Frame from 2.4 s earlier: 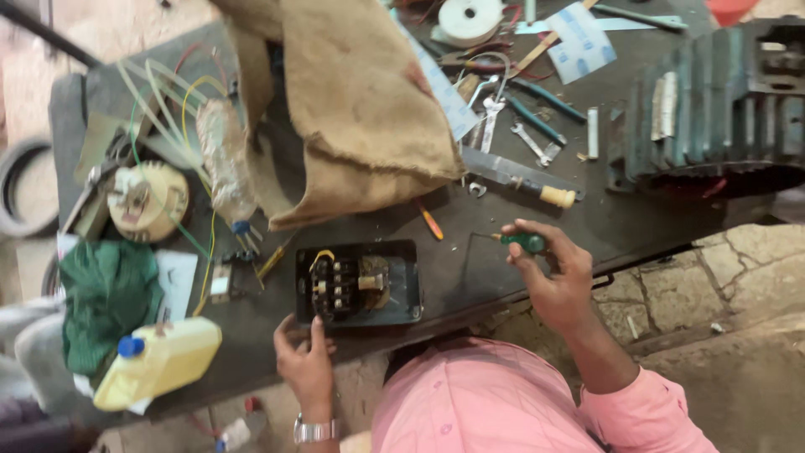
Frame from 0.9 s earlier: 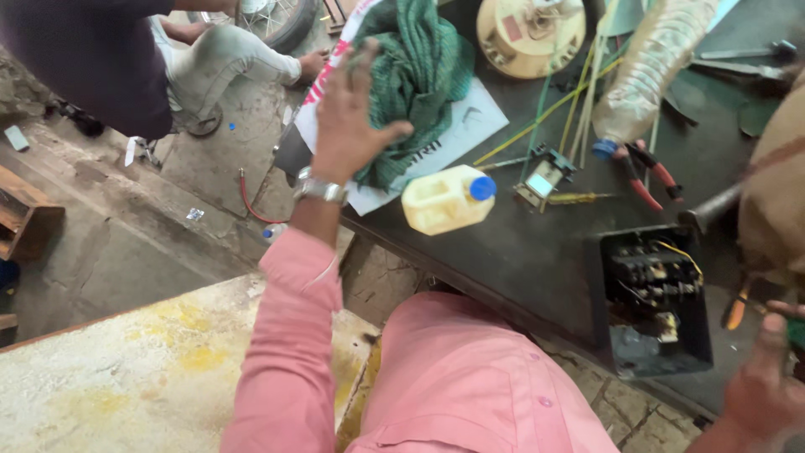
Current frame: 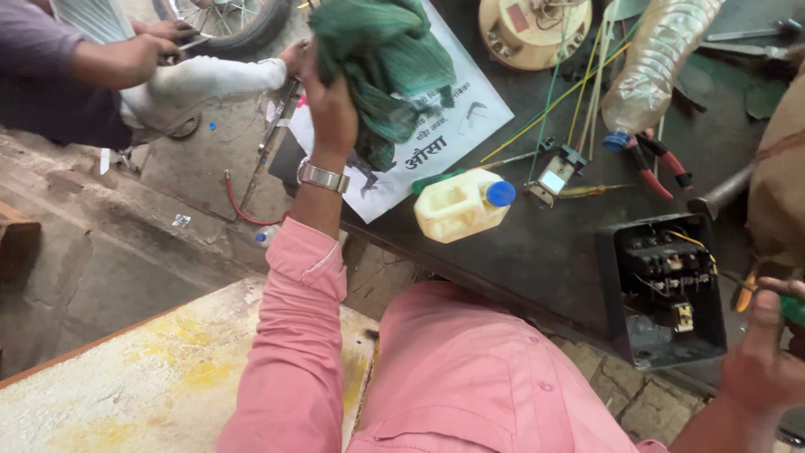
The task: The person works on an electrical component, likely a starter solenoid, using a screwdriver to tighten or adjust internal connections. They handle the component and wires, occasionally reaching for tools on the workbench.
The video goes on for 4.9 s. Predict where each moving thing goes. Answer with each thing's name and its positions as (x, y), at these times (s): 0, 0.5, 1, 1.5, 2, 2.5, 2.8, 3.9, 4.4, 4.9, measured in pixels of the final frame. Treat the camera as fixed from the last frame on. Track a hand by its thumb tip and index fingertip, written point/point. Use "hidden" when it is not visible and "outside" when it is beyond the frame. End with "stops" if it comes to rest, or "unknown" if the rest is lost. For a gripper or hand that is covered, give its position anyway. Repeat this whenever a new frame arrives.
green-handled screwdriver: (787, 306) outside outside (722, 397) outside outside outside hidden outside outside
black electrical starter box: (663, 289) (663, 289) (663, 289) (655, 253) (638, 243) (645, 249) (648, 255) (651, 261) (695, 277) (710, 290)
green patterned cloth: (384, 69) (429, 78) stops
metal tool drawer: (798, 426) (798, 426) (798, 426) (767, 394) (766, 439) (748, 446) (730, 436) (727, 415) (721, 402) (721, 402)
left hand: (341, 61)/(316, 23) (356, 80)/(350, 51) (603, 265)/(602, 246) (583, 272)/(601, 232) (568, 263)/(581, 224) (568, 273)/(592, 227) (578, 275)/(598, 229) (591, 286)/(600, 236) (627, 293)/(647, 235) (655, 300)/(672, 229)
right hand: (763, 301)/(780, 292) outside outside (721, 410)/(739, 392) outside outside outside (695, 424)/(693, 430) outside/(746, 448) outside

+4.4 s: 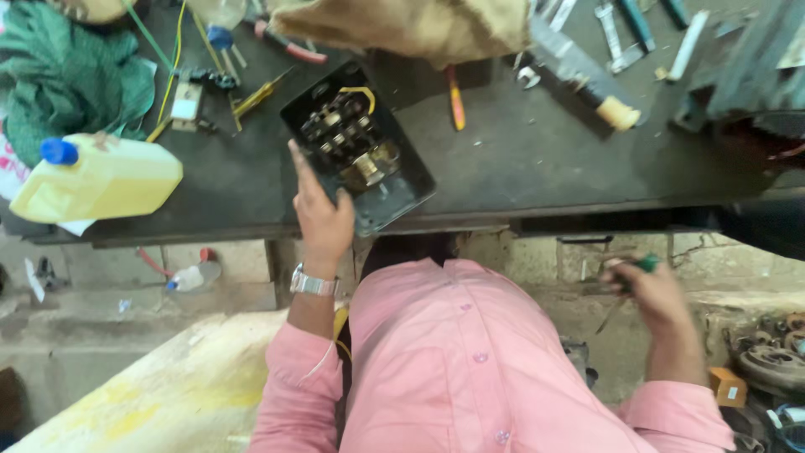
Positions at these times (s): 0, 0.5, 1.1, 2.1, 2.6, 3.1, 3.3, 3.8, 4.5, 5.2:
green-handled screwdriver: (635, 271) (625, 235) (453, 192) (273, 125) (212, 116) (249, 127) (237, 125) (237, 130) (270, 138) (257, 141)
black electrical starter box: (358, 148) (362, 157) (354, 151) (353, 162) (353, 166) (355, 166) (354, 167) (358, 169) stops
left hand: (340, 190)/(285, 139) (338, 187)/(278, 125) (321, 170)/(297, 124) (318, 185)/(295, 122) (317, 187)/(294, 123) (318, 185)/(294, 123) (317, 182)/(292, 121) (319, 186)/(296, 128) stops
right hand: (614, 265)/(608, 260) (676, 249)/(619, 225) (540, 213)/(445, 178) (260, 106)/(292, 133) (210, 140)/(220, 122) (244, 159)/(261, 140) (238, 158)/(248, 127) (240, 144)/(251, 132) (280, 151)/(271, 132) (277, 155)/(262, 135)

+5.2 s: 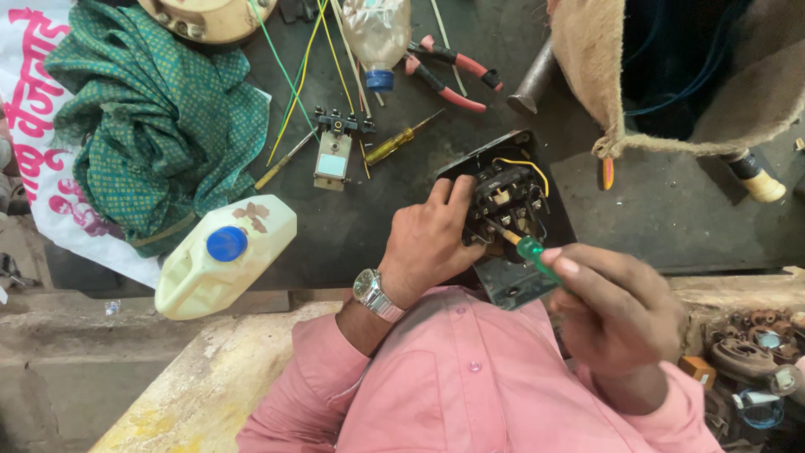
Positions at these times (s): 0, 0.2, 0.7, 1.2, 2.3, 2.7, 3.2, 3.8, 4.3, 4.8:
green-handled screwdriver: (531, 249) (536, 247) (515, 258) hidden hidden hidden (581, 246) (562, 233) (601, 263) (595, 254)
left hand: (489, 242)/(468, 177) (484, 245)/(468, 177) (496, 252)/(468, 172) (478, 241)/(483, 179) (568, 312)/(584, 270) (523, 297)/(521, 189) (494, 248)/(473, 174) (495, 252)/(464, 181) stops
right hand: (560, 271)/(563, 256) (560, 275)/(564, 256) (548, 289)/(534, 284) (552, 311)/(545, 307) (504, 296)/(510, 295) (618, 301)/(570, 295) (733, 275)/(648, 280) (710, 257)/(621, 251) (662, 309)/(632, 248) (663, 284)/(628, 231)

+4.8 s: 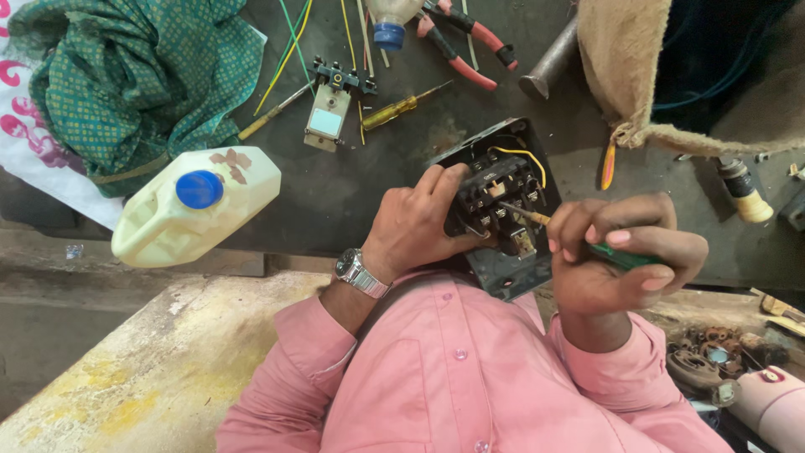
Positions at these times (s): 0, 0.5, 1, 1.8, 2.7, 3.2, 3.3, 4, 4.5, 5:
green-handled screwdriver: (596, 250) (566, 250) (570, 264) (560, 258) (569, 245) hidden hidden hidden hidden hidden
left hand: (489, 242)/(462, 166) (489, 244)/(463, 169) (484, 242)/(464, 170) (482, 242)/(461, 171) (486, 240)/(464, 172) (494, 264)/(472, 182) (483, 261)/(446, 172) (672, 289)/(667, 250) (653, 278)/(667, 262) (593, 282)/(601, 186)
right hand: (666, 287)/(632, 231) (612, 316)/(606, 262) (561, 288)/(591, 271) (580, 289)/(585, 257) (599, 264)/(575, 251) (620, 312)/(597, 301) (597, 324)/(572, 300) (572, 255)/(557, 270) (586, 245)/(561, 263) (624, 236)/(581, 256)

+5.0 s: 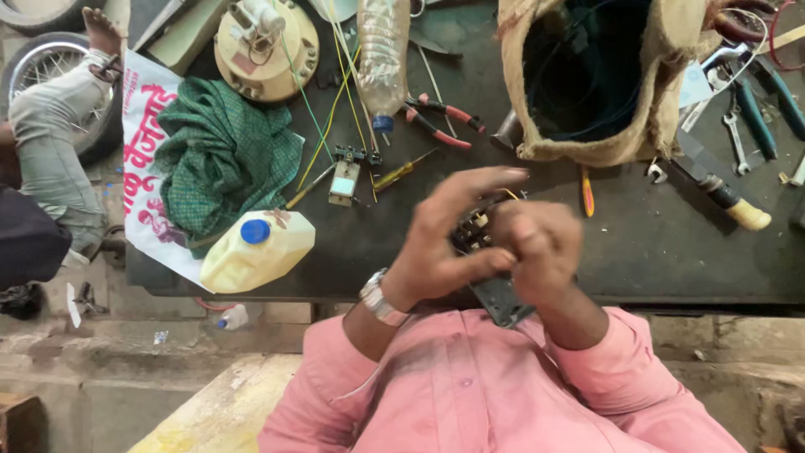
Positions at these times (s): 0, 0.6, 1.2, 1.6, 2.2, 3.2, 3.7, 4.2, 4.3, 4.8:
green-handled screwdriver: hidden (535, 249) (513, 235) (479, 231) (495, 235) (504, 233) (504, 227) (497, 227) (494, 227) (489, 224)
left hand: (510, 260)/(502, 188) (469, 276)/(440, 195) (464, 275)/(440, 195) (461, 273)/(438, 194) (465, 275)/(438, 197) (466, 269)/(439, 195) stops
right hand: (524, 221)/(515, 249) (650, 254)/(602, 269) (586, 225)/(568, 252) (530, 251)/(519, 258) (514, 260)/(525, 229) (507, 251)/(527, 227) (513, 240)/(521, 218) (509, 232)/(504, 218) (517, 233)/(502, 216) (518, 223)/(504, 218)

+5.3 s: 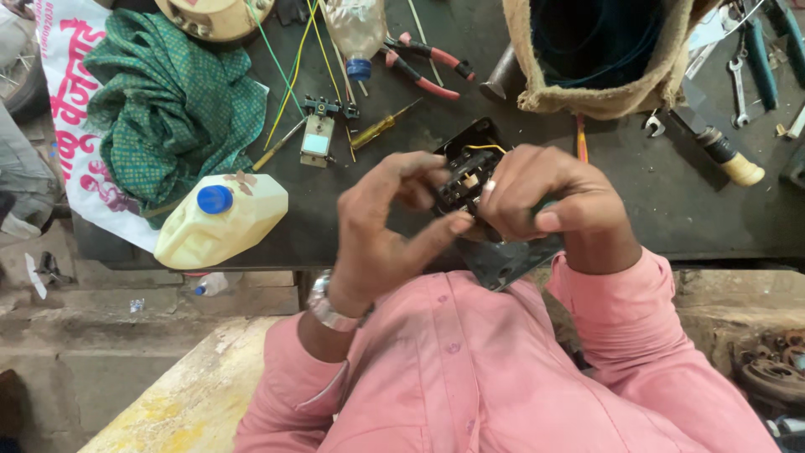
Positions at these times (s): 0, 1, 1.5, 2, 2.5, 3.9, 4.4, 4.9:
green-handled screwdriver: (543, 205) (532, 208) (554, 204) (614, 263) (683, 279) (554, 254) (544, 257) (492, 264)
left hand: (474, 226)/(443, 161) (553, 194)/(565, 152) (543, 229)/(545, 159) (448, 227)/(448, 226) (436, 225)/(446, 220) (456, 220)/(453, 198) stops
right hand: (554, 222)/(552, 227) (498, 200)/(506, 213) (525, 186)/(524, 199) (670, 266)/(674, 277) (708, 272)/(703, 287) (625, 265)/(585, 241) (611, 276)/(569, 244) (516, 321)/(505, 286)

